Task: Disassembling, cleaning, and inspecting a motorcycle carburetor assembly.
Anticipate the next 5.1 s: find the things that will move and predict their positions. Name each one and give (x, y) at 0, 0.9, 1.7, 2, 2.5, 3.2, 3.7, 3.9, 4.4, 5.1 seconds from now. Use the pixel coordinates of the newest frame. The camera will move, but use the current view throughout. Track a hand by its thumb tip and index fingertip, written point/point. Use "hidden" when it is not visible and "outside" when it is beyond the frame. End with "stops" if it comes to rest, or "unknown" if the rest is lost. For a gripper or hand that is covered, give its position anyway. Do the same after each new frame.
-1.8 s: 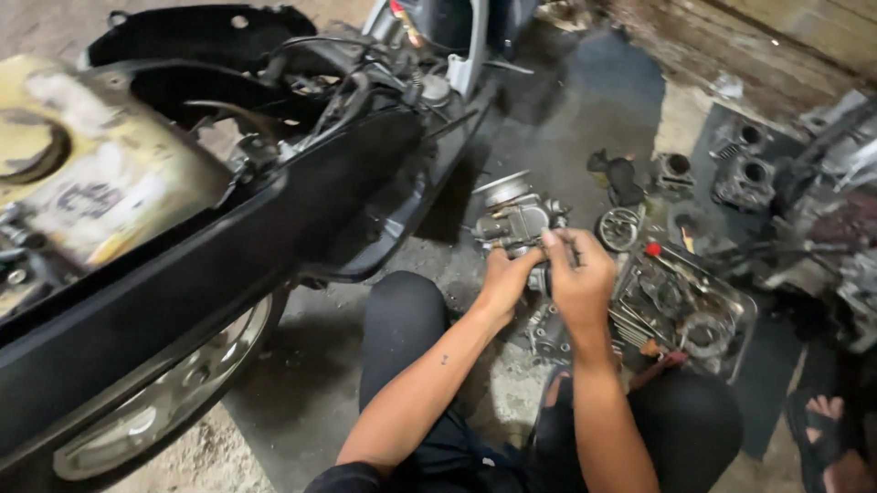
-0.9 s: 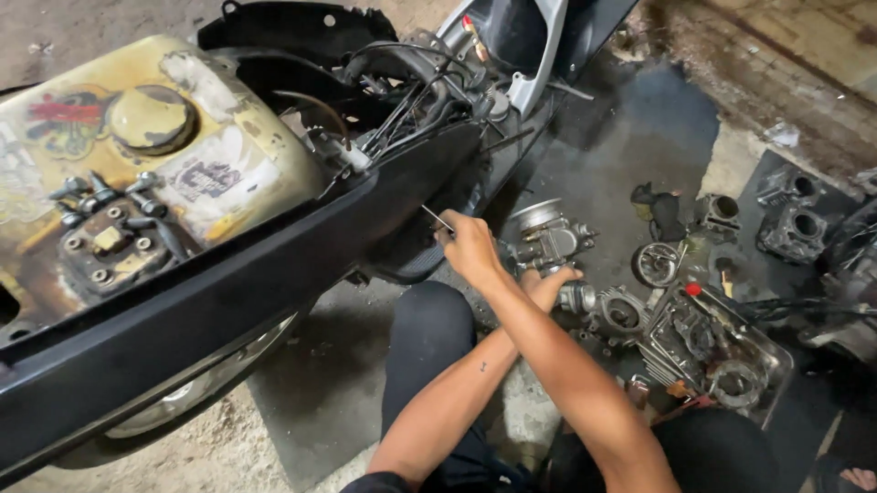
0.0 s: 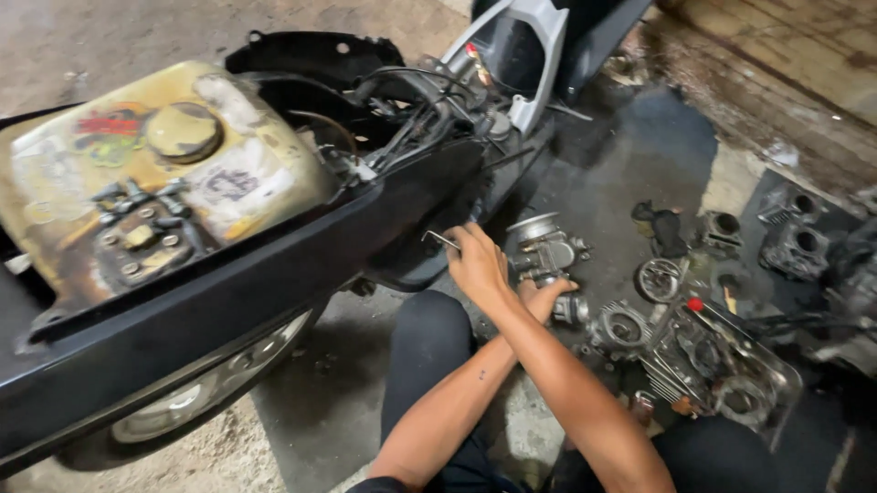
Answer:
carburetor body with silver intake funnel: (544, 255) (585, 261) (639, 291) (615, 286) (608, 282) (607, 283) (608, 289) (605, 288) (610, 288) (613, 288)
gray metal float bowl: (555, 253) (601, 273) (677, 316) (655, 312) (653, 307) (655, 305) (658, 312) (653, 311) (658, 311) (663, 312)
small steel hex key: (443, 238) hidden hidden hidden hidden hidden hidden hidden (697, 304) (703, 305)
left hand: (589, 280)/(555, 278) (626, 298)/(596, 292) (636, 300)/(633, 293) (615, 278)/(603, 286) (609, 270)/(610, 281) (621, 258)/(604, 278) (621, 291)/(600, 287) (607, 291)/(595, 290) (611, 281)/(604, 288) (618, 274)/(602, 290)
right hand: (450, 248)/(446, 240) (655, 278)/(665, 264) (665, 304)/(683, 290) (633, 303)/(668, 281) (629, 295)/(660, 277) (631, 294)/(658, 278) (624, 306)/(646, 283) (626, 300)/(646, 288) (640, 289)/(656, 280) (648, 288)/(657, 283)

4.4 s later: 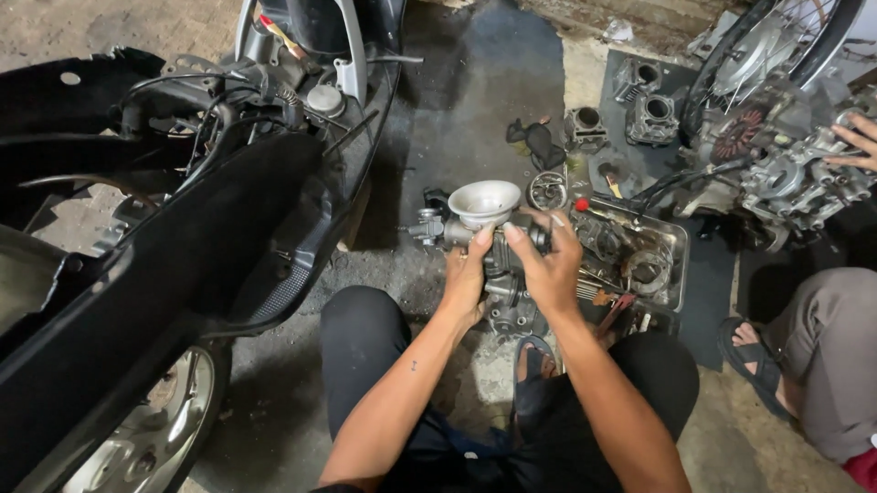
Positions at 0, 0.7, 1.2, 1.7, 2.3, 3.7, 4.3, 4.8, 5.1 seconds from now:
carburetor body with silver intake funnel: (486, 233) (489, 232) (490, 231) (487, 233) (485, 230) (445, 219) (468, 233) (464, 236) (472, 238)
gray metal float bowl: (534, 237) (538, 236) (541, 235) (535, 238) (531, 238) (596, 216) (542, 231) (548, 241) (549, 241)
small steel hex key: (559, 219) (564, 218) (567, 216) (558, 220) (554, 221) (576, 201) hidden hidden hidden
left hand: (486, 225)/(488, 231) (489, 217)/(487, 234) (489, 217)/(484, 233) (498, 224)/(478, 219) (490, 222)/(476, 218) (435, 204)/(440, 211) (422, 212)/(487, 223) (422, 216)/(483, 215) (431, 217)/(494, 218)
right hand: (506, 226)/(519, 210) (511, 223)/(521, 213) (516, 223)/(522, 211) (502, 239)/(518, 214) (503, 235)/(515, 212) (579, 199)/(587, 182) (580, 206)/(535, 213) (587, 215)/(529, 216) (591, 216)/(529, 217)

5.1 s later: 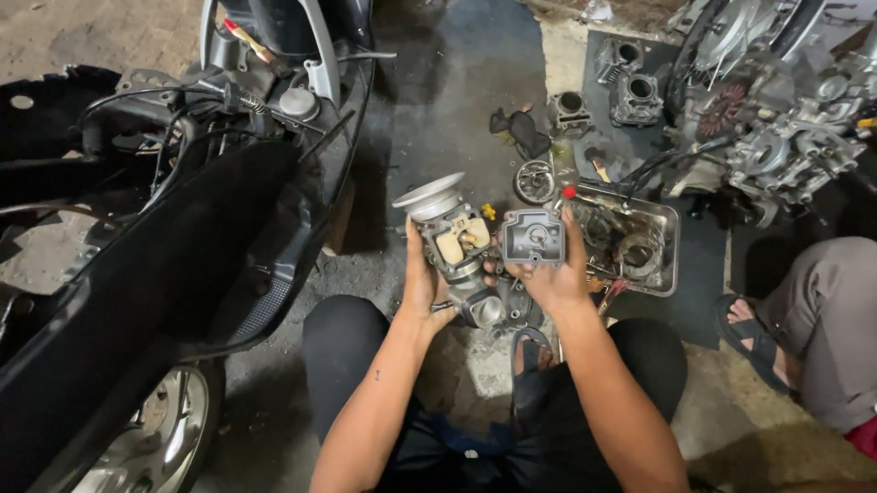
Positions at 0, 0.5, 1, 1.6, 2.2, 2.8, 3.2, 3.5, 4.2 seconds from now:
carburetor body with silver intake funnel: (454, 240) (452, 248) (450, 252) (447, 255) (438, 256) (442, 257) (448, 258) stops
gray metal float bowl: (533, 237) (542, 241) (543, 239) (537, 239) (533, 251) (536, 256) stops
left hand: (409, 222)/(475, 217) (398, 229)/(477, 234) (393, 233)/(474, 238) (393, 237)/(472, 241) (381, 235)/(465, 241) (386, 234)/(468, 242) (392, 237)/(471, 245) stops
right hand: (573, 209)/(512, 213) (586, 213)/(524, 213) (586, 212)/(526, 210) (580, 211)/(521, 211) (571, 224)/(521, 221) (573, 227)/(517, 227) (573, 227)/(518, 229) (578, 220)/(511, 228) (577, 218)/(519, 224)

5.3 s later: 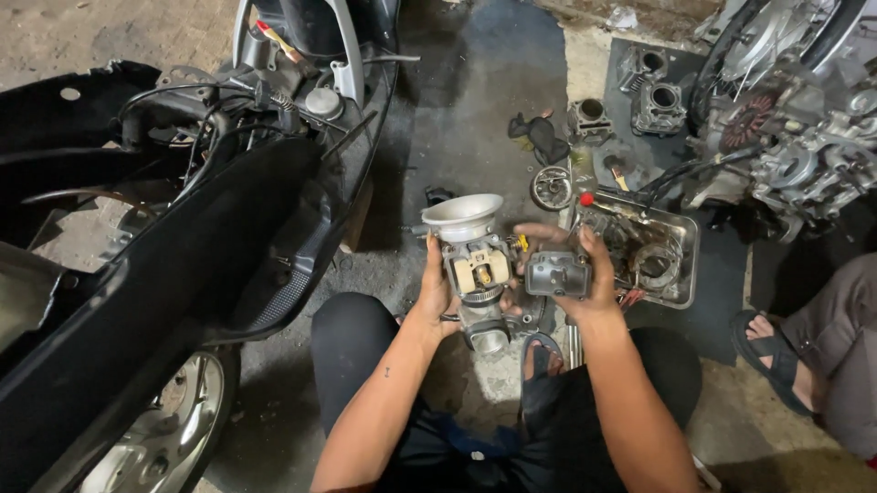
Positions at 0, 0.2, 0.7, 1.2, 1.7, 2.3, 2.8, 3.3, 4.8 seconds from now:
carburetor body with silver intake funnel: (476, 264) (475, 266) (477, 260) (475, 251) (480, 269) (489, 291) (480, 256) (453, 238) (413, 281)
gray metal float bowl: (558, 273) (554, 278) (554, 273) (550, 264) (565, 283) (573, 297) (541, 268) (547, 239) (469, 276)
left hand: (422, 241)/(497, 251) (422, 235)/(503, 257) (426, 219)/(508, 250) (429, 211)/(511, 251) (438, 228)/(503, 253) (442, 215)/(494, 244) (432, 215)/(504, 251) (407, 218)/(467, 225) (444, 312)/(369, 260)
right hand: (592, 235)/(518, 228) (588, 237)/(519, 230) (589, 233)/(520, 226) (583, 223)/(514, 219) (601, 245)/(532, 240) (608, 269)/(539, 263) (573, 227)/(508, 218) (596, 210)/(548, 219) (472, 283)/(478, 278)

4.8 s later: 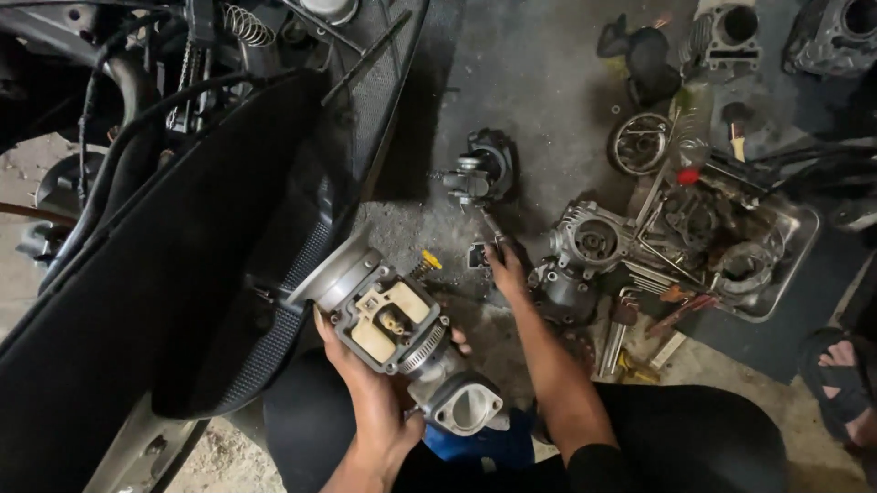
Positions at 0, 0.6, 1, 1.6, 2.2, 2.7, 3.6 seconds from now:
carburetor body with silver intake funnel: (391, 326) (400, 313) (471, 277) (511, 263) (513, 258) (502, 266) (430, 241)
gray metal float bowl: (482, 256) (496, 245) (496, 245) hidden hidden hidden hidden
small steel hex key: (489, 223) (512, 236) (624, 237) hidden hidden hidden hidden
left hand: (427, 367)/(331, 299) (336, 304)/(401, 270) (489, 369)/(434, 245) (526, 363)/(470, 227) (540, 351)/(470, 225) (449, 244)/(511, 234) (389, 226)/(456, 231)
right hand: (487, 250)/(496, 242) (510, 248)/(516, 240) (621, 239)/(629, 231) (624, 299)/(628, 288) (629, 303)/(636, 294) (612, 298)/(638, 301) (594, 149)/(581, 175)

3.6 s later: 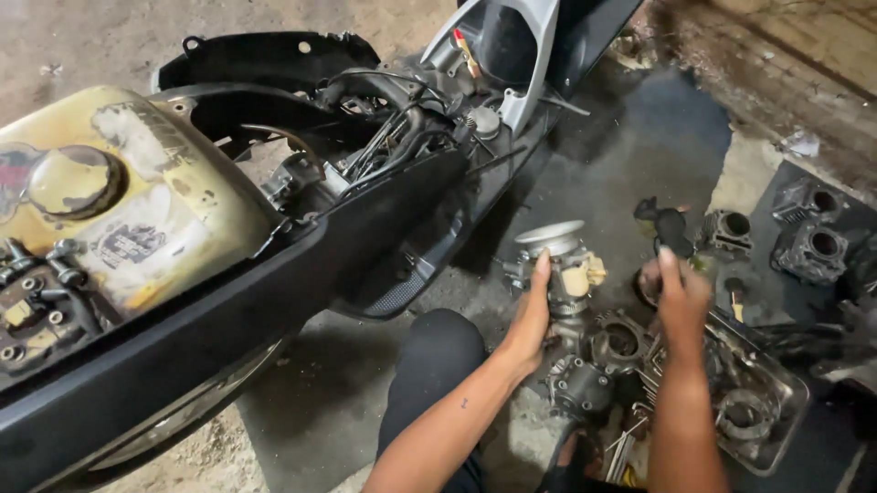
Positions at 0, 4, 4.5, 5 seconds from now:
gray cloth rag: hidden (448, 101) (459, 100) (460, 83)
right hand: (665, 255)/(649, 272) (420, 61)/(454, 78) (428, 51)/(455, 76) (443, 36)/(467, 65)

